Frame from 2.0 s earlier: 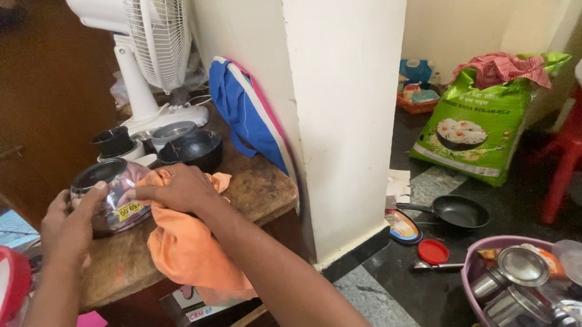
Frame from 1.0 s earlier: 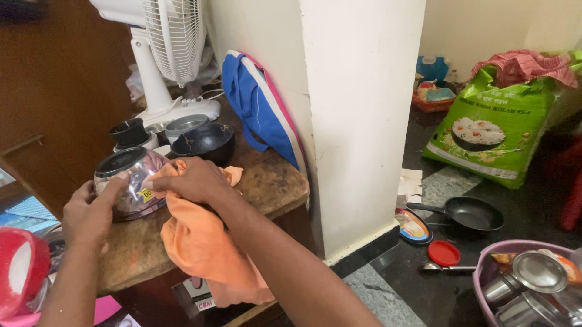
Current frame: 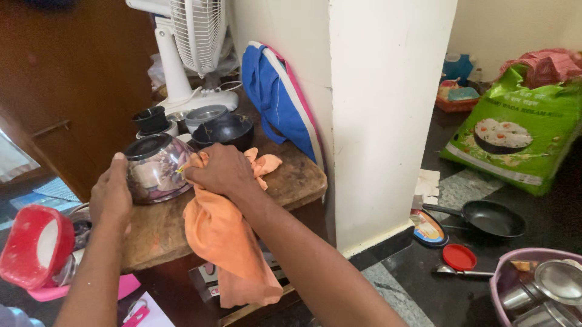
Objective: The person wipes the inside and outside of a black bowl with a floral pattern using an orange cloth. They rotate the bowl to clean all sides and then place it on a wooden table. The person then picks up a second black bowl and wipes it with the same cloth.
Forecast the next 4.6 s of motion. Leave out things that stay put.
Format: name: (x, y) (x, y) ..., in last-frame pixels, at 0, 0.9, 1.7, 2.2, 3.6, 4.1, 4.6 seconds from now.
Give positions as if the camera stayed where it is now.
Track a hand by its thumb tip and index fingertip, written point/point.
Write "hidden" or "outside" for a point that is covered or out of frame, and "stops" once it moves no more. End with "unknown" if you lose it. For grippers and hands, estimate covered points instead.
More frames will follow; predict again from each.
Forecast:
orange cloth: (222, 233) (222, 224) (241, 209) (232, 214) (196, 201) (205, 205) (225, 221)
shiny floral-patterned bowl with yellow sticker: (156, 169) (168, 169) stops
black bowl with gold veins: (225, 133) (225, 133) (219, 131) (189, 109) (153, 173) (148, 143) (133, 159)
left hand: (116, 154)/(121, 171) (112, 157)/(129, 174) (124, 158)/(117, 153) (119, 148)/(116, 133) (154, 143)/(175, 127) (172, 163)/(132, 96) (121, 162)/(126, 112)
right hand: (187, 173)/(201, 165) (199, 145)/(205, 140) (220, 158)/(218, 138) (206, 151)/(195, 136) (179, 146)/(185, 100) (166, 155)/(163, 136) (156, 179)/(141, 167)

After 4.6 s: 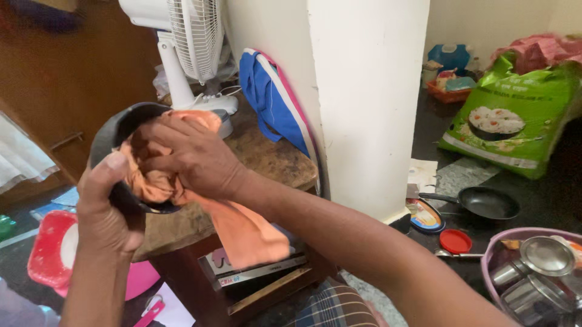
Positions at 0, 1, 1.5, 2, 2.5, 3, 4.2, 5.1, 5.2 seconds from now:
orange cloth: (216, 207) (118, 198) (144, 191) (144, 243) (173, 244) (172, 231) (164, 235) (170, 230) (154, 243)
black bowl with gold veins: (135, 156) (102, 163) (131, 178) (126, 179) (136, 175) (144, 178) (148, 178) (115, 180) (109, 183)
left hand: (124, 159)/(128, 120) (86, 183)/(92, 150) (109, 178)/(130, 153) (86, 194)/(114, 175) (107, 186)/(125, 160) (109, 206)/(118, 163) (126, 184)/(126, 146) (116, 213)/(123, 176) (98, 209)/(112, 176)
right hand: (156, 174)/(143, 164) (121, 199)/(112, 176) (165, 186)/(134, 169) (118, 213)/(108, 187) (119, 191)/(114, 176) (132, 205)/(124, 205) (143, 197)/(135, 184) (145, 186)/(126, 176) (130, 199)/(112, 187)

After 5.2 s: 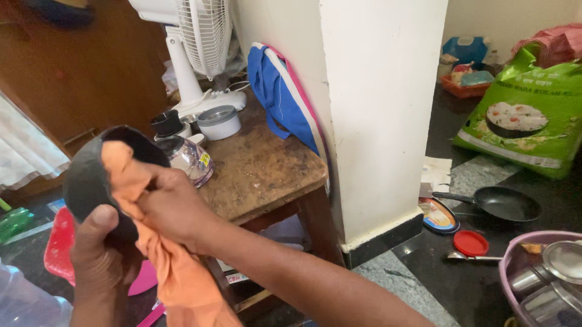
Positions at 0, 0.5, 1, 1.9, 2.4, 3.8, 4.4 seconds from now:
orange cloth: (159, 245) (166, 235) (193, 240) (195, 262) (127, 195) (198, 173) (175, 200)
black bowl with gold veins: (114, 183) (128, 182) (134, 181) (135, 193) (137, 188) (140, 177) (152, 198)
left hand: (102, 210)/(117, 176) (83, 199)/(118, 175) (104, 188)/(131, 176) (79, 208)/(116, 198) (64, 196)/(118, 165) (89, 178)/(111, 170) (110, 169)/(141, 173)
right hand: (135, 200)/(118, 187) (135, 199)/(121, 197) (152, 197)/(131, 183) (155, 216)/(143, 200) (131, 188)/(109, 175) (195, 136)/(189, 124) (129, 144)/(128, 129)

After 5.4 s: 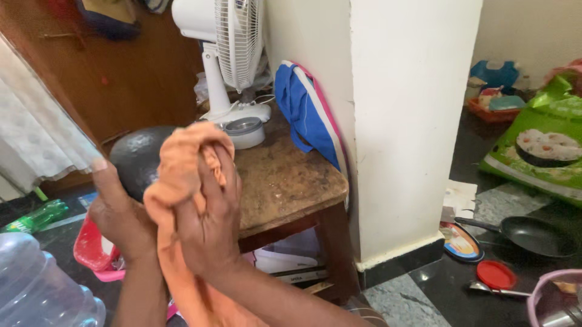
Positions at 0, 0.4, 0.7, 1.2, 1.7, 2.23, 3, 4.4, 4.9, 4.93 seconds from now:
orange cloth: (175, 195) (210, 203) (154, 155) (65, 211) (242, 212) (201, 179) (166, 190) (209, 185) (185, 178) (172, 179)
black bowl with gold veins: (150, 165) (140, 178) (120, 172) (149, 152) (180, 160) (167, 193) (144, 199) (155, 193) (150, 165) (140, 171)
left hand: (91, 165)/(133, 169) (66, 174)/(101, 168) (82, 172)/(108, 167) (87, 181)/(119, 180) (103, 174)/(150, 188) (103, 160)/(128, 183) (94, 178)/(118, 205) (88, 188)/(113, 186) (140, 181)/(129, 169) (137, 180)/(132, 167)
right hand: (181, 184)/(188, 146) (206, 137)/(207, 133) (179, 169)/(163, 144) (116, 213)/(108, 173) (211, 115)/(186, 117) (173, 139)/(180, 128) (149, 144)/(145, 129) (189, 141)/(187, 125) (188, 151)/(195, 129) (182, 162)/(188, 136)

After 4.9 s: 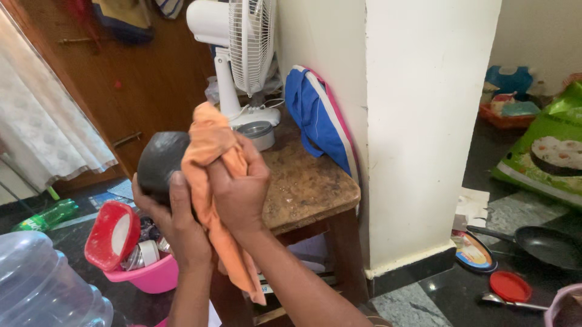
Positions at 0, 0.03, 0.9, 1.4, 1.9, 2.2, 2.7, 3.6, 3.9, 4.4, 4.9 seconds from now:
orange cloth: (205, 182) (193, 182) (193, 208) (168, 225) (182, 239) (174, 236) (161, 234) (152, 230) (138, 227) (145, 226) (174, 236)
black bowl with gold veins: (171, 168) (162, 173) (180, 202) (189, 173) (166, 199) (147, 197) (165, 193) (194, 188) (196, 195) (195, 186) (184, 187)
left hand: (162, 183)/(150, 171) (159, 182)/(153, 169) (128, 200)/(164, 168) (139, 208)/(169, 172) (125, 210)/(159, 180) (156, 198)/(169, 178) (181, 179)/(172, 182) (145, 190)/(148, 180) (166, 182)/(168, 171) (154, 182)/(164, 165) (130, 192)/(155, 168)
right hand: (209, 155)/(216, 134) (203, 166)/(209, 141) (199, 200)/(172, 181) (170, 200)/(168, 192) (177, 219)/(165, 200) (183, 176)/(175, 167) (169, 218)/(177, 181) (161, 231)/(164, 185) (159, 229)/(167, 184) (163, 230)/(165, 180) (190, 236)/(184, 190)

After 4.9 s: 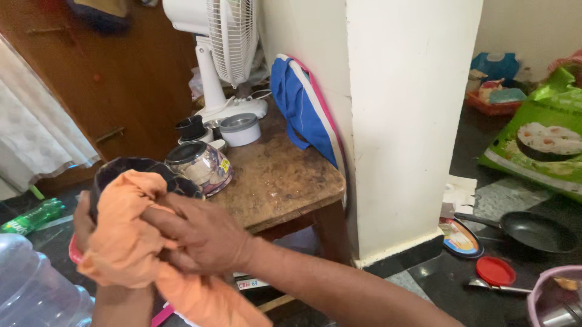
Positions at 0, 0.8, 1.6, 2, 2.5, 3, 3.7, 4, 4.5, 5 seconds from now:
orange cloth: (132, 241) (218, 205) (182, 265) (200, 191) (229, 196) (254, 191) (277, 184) (272, 178) (204, 156) (233, 222)
black bowl with gold veins: (144, 186) (143, 195) (133, 200) (129, 191) (78, 192) (127, 182) (176, 152) (201, 164) (197, 177) (201, 168)
left hand: (77, 195)/(110, 167) (78, 197)/(138, 174) (74, 209)/(122, 197) (51, 194)/(98, 165) outside/(49, 169) (84, 175)/(106, 155) (153, 142)/(159, 123) (161, 154)/(175, 139) (161, 163)/(186, 148) (159, 171)/(196, 158)
right hand: (151, 239)/(141, 190) (209, 170)/(196, 141) (167, 226)/(138, 217) (187, 146)/(171, 120) (210, 136)/(193, 121) (235, 171)/(228, 153) (258, 140)/(255, 127) (253, 125)/(259, 118) (216, 168)/(202, 149) (202, 201)/(190, 183)

